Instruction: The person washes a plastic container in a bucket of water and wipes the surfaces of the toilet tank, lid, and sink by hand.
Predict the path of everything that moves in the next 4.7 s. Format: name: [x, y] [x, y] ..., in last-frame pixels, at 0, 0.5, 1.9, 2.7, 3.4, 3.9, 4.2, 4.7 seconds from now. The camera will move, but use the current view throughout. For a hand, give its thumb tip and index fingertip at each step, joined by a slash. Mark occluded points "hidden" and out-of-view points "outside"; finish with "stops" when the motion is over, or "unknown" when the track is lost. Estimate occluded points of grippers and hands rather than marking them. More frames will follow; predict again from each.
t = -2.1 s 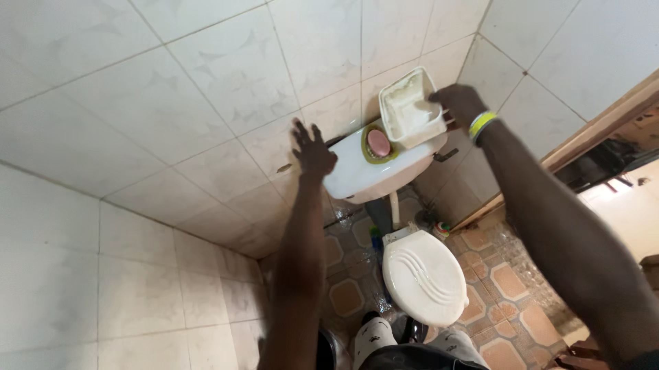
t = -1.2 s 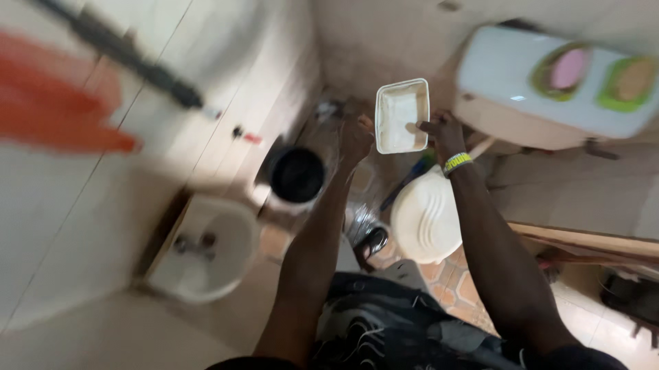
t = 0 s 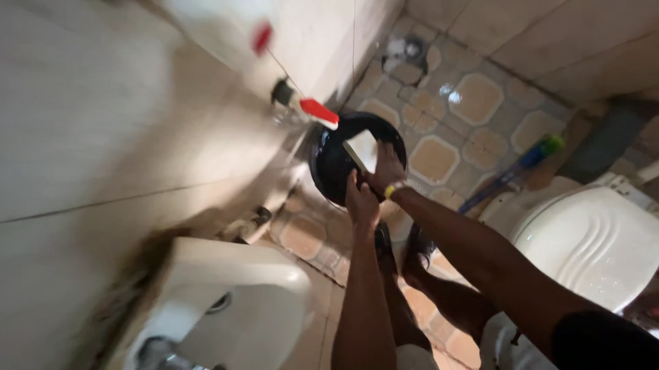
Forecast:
white rectangular plastic container: [362, 151] [356, 156] outside hidden hidden hidden hidden hidden
left hand: [363, 182]/[354, 169] [360, 174]/[352, 164] outside unknown
right hand: [364, 172]/[382, 139] [362, 171]/[370, 162] outside unknown

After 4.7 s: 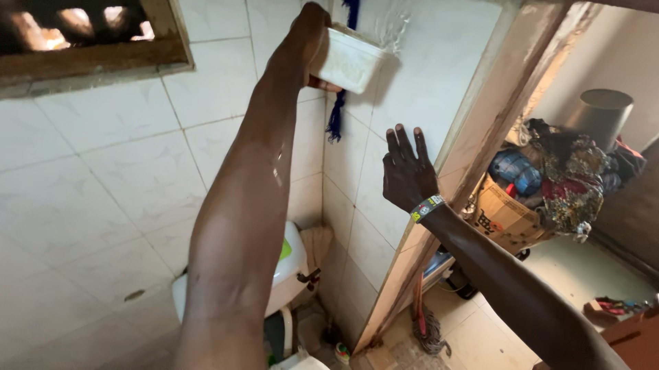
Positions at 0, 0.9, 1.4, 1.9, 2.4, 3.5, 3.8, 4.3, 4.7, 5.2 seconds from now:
white rectangular plastic container: [348, 59] [305, 306] [298, 338] [320, 234] [332, 246] outside outside outside outside outside
left hand: [280, 61]/[280, 54] [286, 313]/[286, 298] [281, 346]/[282, 330] [305, 229]/[301, 230] [319, 247]/[310, 240] outside outside outside outside outside
right hand: [388, 168]/[395, 160] [362, 242]/[357, 227] [374, 222]/[372, 209] [364, 275]/[368, 267] [366, 269]/[369, 261] outside outside outside outside outside

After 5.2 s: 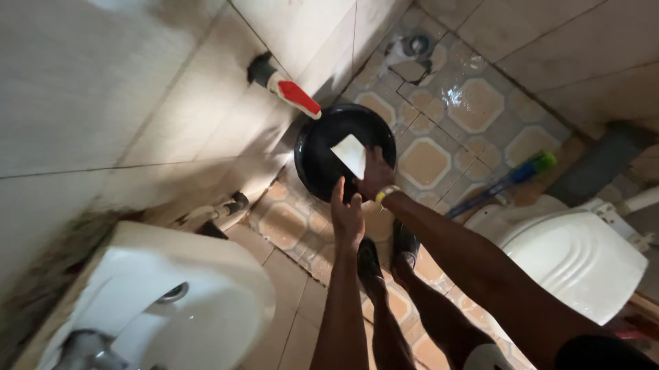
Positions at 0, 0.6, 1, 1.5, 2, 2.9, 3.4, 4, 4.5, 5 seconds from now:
white rectangular plastic container: [351, 155] [341, 161] [338, 171] [423, 201] outside hidden hidden hidden hidden hidden
left hand: [357, 194]/[342, 176] [349, 185]/[339, 168] [346, 193]/[340, 175] [399, 183]/[404, 159] unknown
right hand: [355, 179]/[369, 145] [350, 167]/[356, 153] [358, 175]/[356, 172] [435, 192]/[430, 191] outside unknown

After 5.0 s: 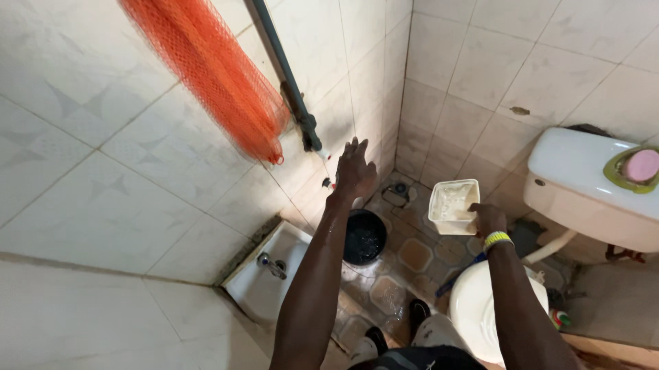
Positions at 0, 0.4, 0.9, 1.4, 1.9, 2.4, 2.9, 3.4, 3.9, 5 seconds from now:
white rectangular plastic container: [454, 207] [393, 116] [405, 186] [393, 204] [371, 188] [364, 206] [362, 209] [381, 215] [369, 210] [334, 181]
orange mesh bath net: [214, 74] [214, 74] [214, 74] [214, 74] [259, 133] [238, 146] [209, 123] [237, 140] [244, 152] [244, 152]
left hand: [371, 164]/[363, 140] [363, 154]/[349, 130] [355, 175]/[339, 156] [343, 193]/[329, 177] [303, 159]/[302, 139] [297, 172]/[297, 151] [286, 163]/[287, 138] [295, 161]/[295, 142] [300, 180]/[303, 160] [298, 178]/[301, 160]
right hand: [469, 211]/[467, 207] [415, 124]/[413, 121] [424, 177]/[420, 182] [404, 198]/[408, 192] [387, 184]/[389, 189] [382, 199]/[379, 201] [377, 205]/[378, 210] [390, 204]/[395, 206] [383, 209]/[388, 212] [345, 181]/[359, 171]

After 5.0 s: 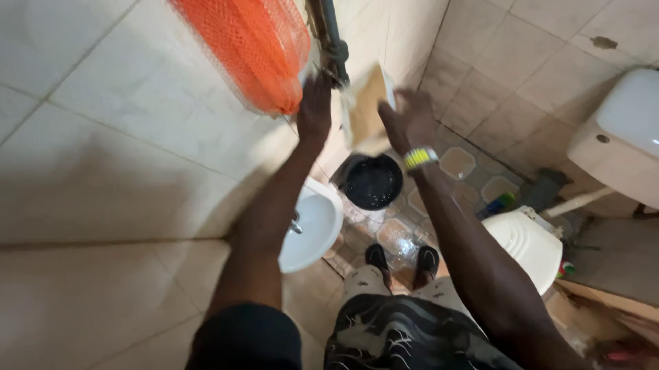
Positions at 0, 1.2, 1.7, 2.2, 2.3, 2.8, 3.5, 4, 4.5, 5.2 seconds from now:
white rectangular plastic container: [368, 109] [410, 179] [397, 171] [387, 174] [387, 177] [395, 176] [427, 196] [414, 216] [419, 210] [409, 178]
black water bucket: [372, 182] [372, 182] [372, 182] [384, 166] [383, 169] [393, 174] [424, 189] stops
left hand: [319, 99]/[324, 75] [350, 120]/[335, 91] [372, 164]/[370, 163] [372, 196]/[364, 194] [368, 196]/[356, 194] [380, 209]/[372, 207] [410, 220]/[401, 215] [412, 213]/[406, 201] [420, 204]/[416, 194] [337, 103]/[338, 87]
right hand: [383, 110]/[402, 98] [423, 183]/[431, 178] [405, 177]/[413, 166] [390, 186]/[394, 170] [392, 189]/[395, 172] [403, 193]/[405, 171] [426, 209]/[439, 192] [422, 217]/[426, 212] [435, 217]/[432, 214] [431, 182]/[430, 185]

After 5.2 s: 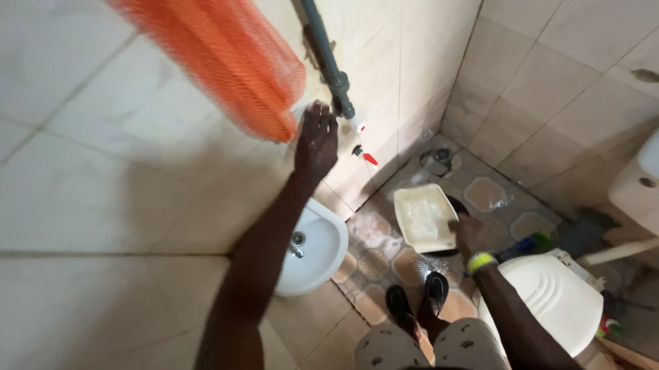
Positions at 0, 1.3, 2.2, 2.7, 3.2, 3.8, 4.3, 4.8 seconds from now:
white rectangular plastic container: [425, 218] [406, 190] [420, 207] [182, 130] [295, 189] [418, 233] [347, 267] [447, 265]
orange mesh bath net: [221, 62] [235, 108] outside outside outside outside hidden hidden
left hand: [333, 132]/[333, 114] [302, 114]/[314, 87] [243, 218]/[224, 192] [177, 167]/[140, 160] [199, 221]/[192, 211] [315, 299]/[314, 290] [336, 305]/[331, 298] [358, 304]/[359, 296]
right hand: [452, 223]/[450, 227] [430, 176]/[430, 179] [434, 196]/[432, 192] [216, 111]/[223, 119] [316, 172]/[310, 170] [409, 223]/[416, 208] [364, 265]/[359, 260] [450, 265]/[443, 246]

